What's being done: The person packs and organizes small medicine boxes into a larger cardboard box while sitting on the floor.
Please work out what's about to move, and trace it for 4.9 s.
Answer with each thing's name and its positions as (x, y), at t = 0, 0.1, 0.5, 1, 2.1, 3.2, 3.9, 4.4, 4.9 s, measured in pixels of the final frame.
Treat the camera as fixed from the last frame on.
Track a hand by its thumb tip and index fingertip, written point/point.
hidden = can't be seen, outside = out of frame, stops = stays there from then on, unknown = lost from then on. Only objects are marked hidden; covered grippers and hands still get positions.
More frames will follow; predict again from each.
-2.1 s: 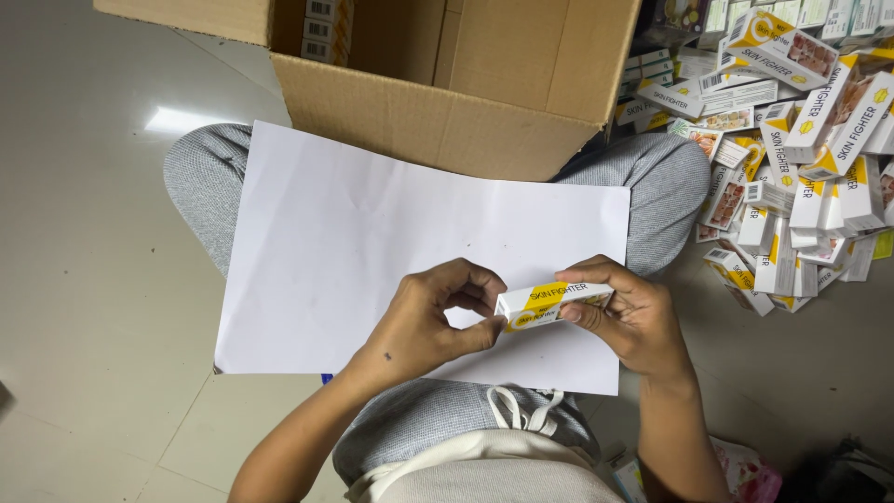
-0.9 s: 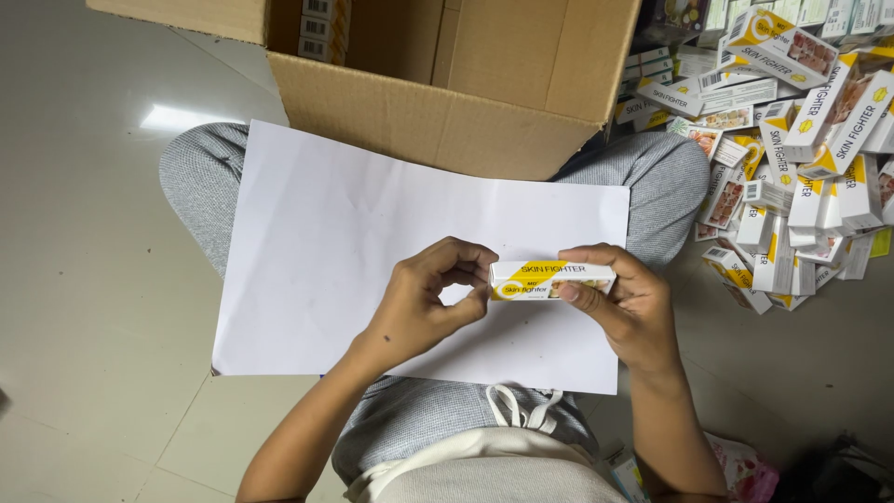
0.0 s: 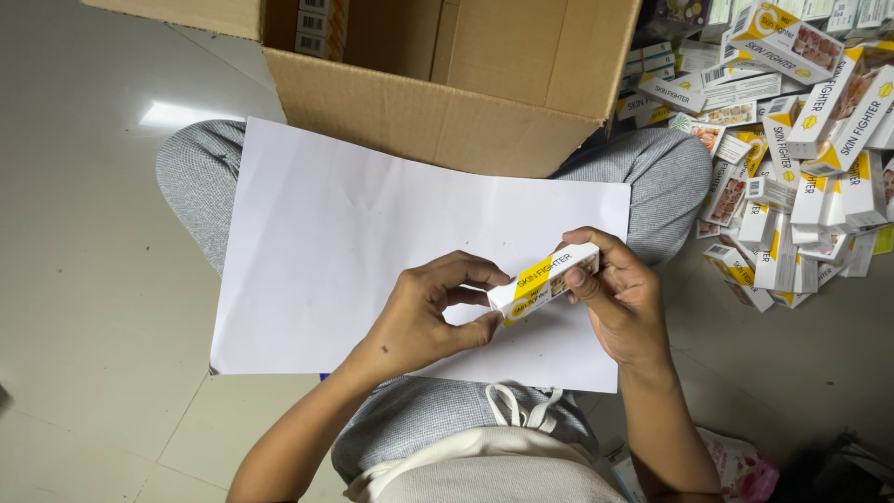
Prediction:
white and yellow Skin Fighter box: (545, 282) (543, 285) (540, 278) (518, 266) (557, 251) (540, 265) (537, 264) (551, 281) (542, 286)
left hand: (495, 318)/(505, 281) (496, 323)/(507, 286) (479, 306)/(497, 274) (465, 278)/(479, 253) (486, 291)/(505, 248) (470, 271)/(473, 264) (466, 273)/(478, 271) (477, 288)/(487, 284) (473, 295)/(476, 281)
right hand: (572, 274)/(569, 237) (569, 276)/(565, 239) (565, 277)/(567, 243) (550, 275)/(560, 239) (601, 247)/(600, 212) (583, 261)/(569, 237) (580, 267)/(575, 236) (603, 296)/(618, 255) (592, 300)/(603, 262)

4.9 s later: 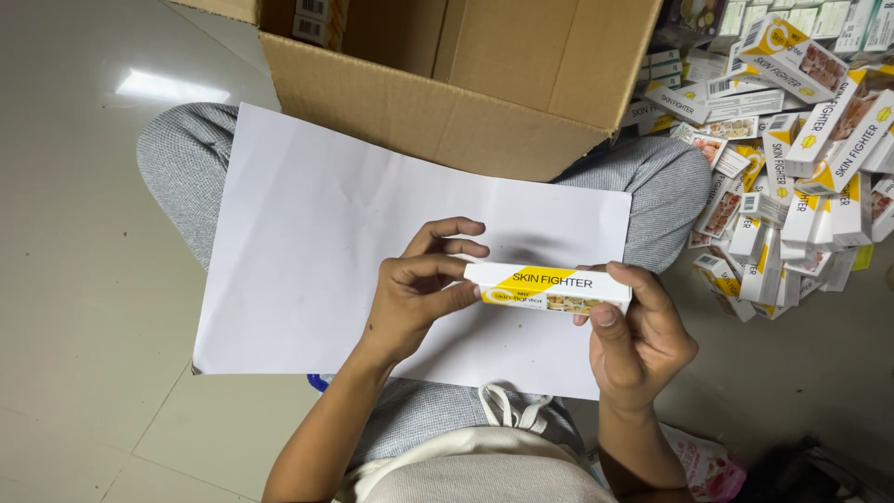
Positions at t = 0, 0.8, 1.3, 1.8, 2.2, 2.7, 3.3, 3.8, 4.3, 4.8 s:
white and yellow Skin Fighter box: (550, 288) (551, 277) (549, 317) (551, 265) (574, 246) (579, 242) (587, 242) (576, 248) (556, 264) (557, 254)
white ointment tube: hidden hidden hidden hidden (495, 249) (481, 244) (492, 248) (485, 254) (491, 276) hidden
left hand: (479, 292)/(484, 278) (489, 297)/(496, 282) (487, 315)/(493, 299) (479, 274)/(486, 277) (451, 254)/(453, 250) (420, 239)/(428, 224) (439, 253)/(444, 240) (437, 261)/(436, 250) (477, 291)/(476, 280) (483, 284)/(473, 245)
right hand: (600, 305)/(613, 267) (602, 290)/(612, 249) (587, 344)/(604, 306) (600, 278)/(608, 241) (627, 242)/(612, 216) (628, 237)/(611, 217) (629, 234)/(609, 215) (625, 240)/(610, 223) (599, 252)/(579, 232) (609, 253)/(596, 224)

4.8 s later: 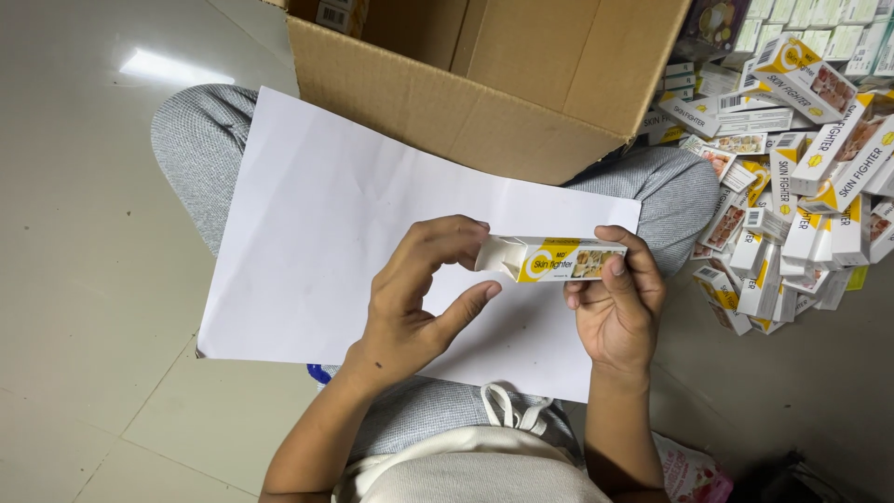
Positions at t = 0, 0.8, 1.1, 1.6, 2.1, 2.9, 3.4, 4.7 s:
white and yellow Skin Fighter box: (570, 260) (562, 266) (565, 262) (551, 263) (545, 264) (524, 269) (520, 276) (522, 256)
left hand: (498, 284)/(490, 245) (487, 279)/(492, 255) (494, 288)/(503, 254) (484, 278)/(488, 252) (481, 269)/(475, 248) (510, 269)/(502, 232) (515, 266)/(512, 260) (522, 286)/(494, 253)
right hand: (618, 263)/(605, 235) (606, 268)/(607, 238) (613, 263)/(608, 235) (593, 271)/(590, 241) (580, 281)/(585, 251) (533, 308)/(554, 292) (526, 305)/(541, 293) (520, 276)/(541, 223)

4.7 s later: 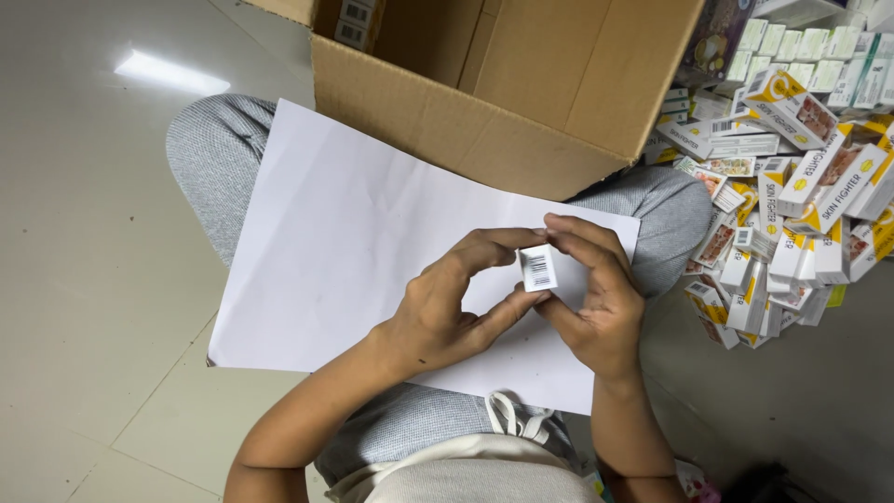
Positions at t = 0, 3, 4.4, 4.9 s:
white and yellow Skin Fighter box: (745, 144) (745, 144) hidden (763, 216)
left hand: (537, 297)/(513, 264) outside (553, 285)/(571, 261) (543, 309)/(570, 281)

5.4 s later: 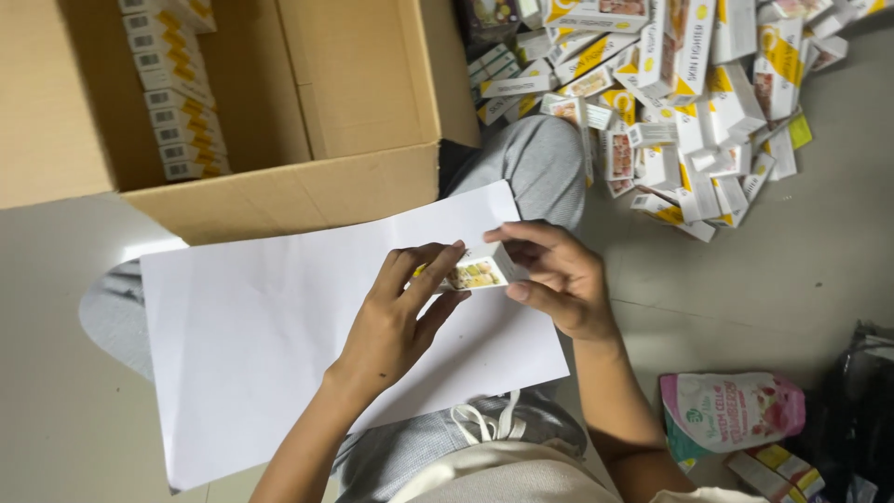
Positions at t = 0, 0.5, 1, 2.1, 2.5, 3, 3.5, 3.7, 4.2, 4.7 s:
white and yellow Skin Fighter box: (468, 270) (468, 270) (460, 287) (455, 298) (463, 295) (435, 298) (425, 306) (421, 307) (412, 316) (402, 314)
left hand: (458, 298)/(458, 244) (446, 306)/(424, 256) (439, 305)/(434, 271) (426, 307)/(412, 271) (422, 309)/(404, 286) (399, 305)/(387, 282) (389, 308)/(377, 283) (385, 308)/(371, 285) (380, 311)/(370, 287) (370, 334)/(353, 317)
right hand: (509, 289)/(501, 235) (517, 278)/(523, 240) (513, 295)/(524, 266) (511, 316)/(523, 287) (519, 304)/(532, 271) (489, 318)/(501, 290) (475, 335)/(490, 306) (470, 334)/(489, 305) (460, 353)/(483, 323) (461, 328)/(480, 301)

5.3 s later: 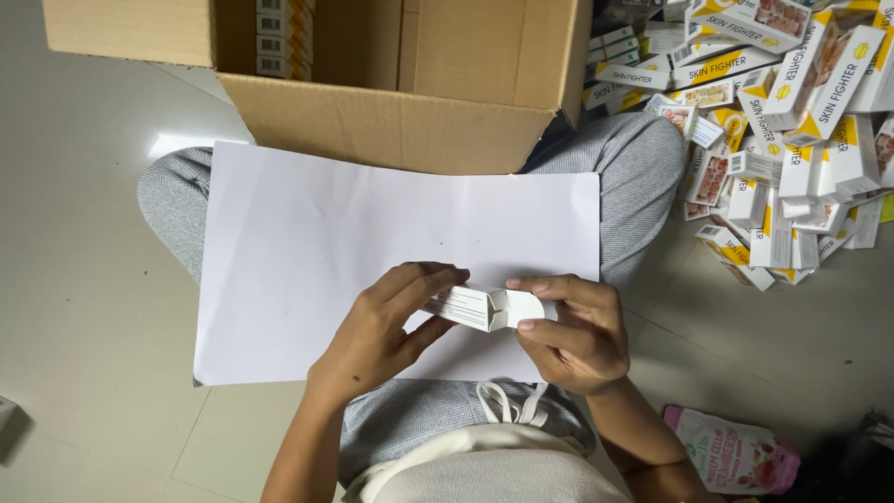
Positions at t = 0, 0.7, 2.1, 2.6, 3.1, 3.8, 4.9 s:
white and yellow Skin Fighter box: (455, 303) (464, 306) (472, 294) (472, 293) (481, 303) (436, 267) (461, 270)
left hand: (451, 321)/(462, 276) (451, 316)/(463, 278) (453, 305)/(466, 266) (454, 307)/(466, 266) (463, 321)/(478, 279) (441, 299)/(442, 249) (459, 330)/(476, 319)
right hand: (509, 320)/(522, 327) (530, 346)/(555, 317) (522, 315)/(522, 287) (524, 309)/(524, 284) (523, 321)/(509, 291) (529, 269)/(544, 264) (496, 302)/(503, 224)

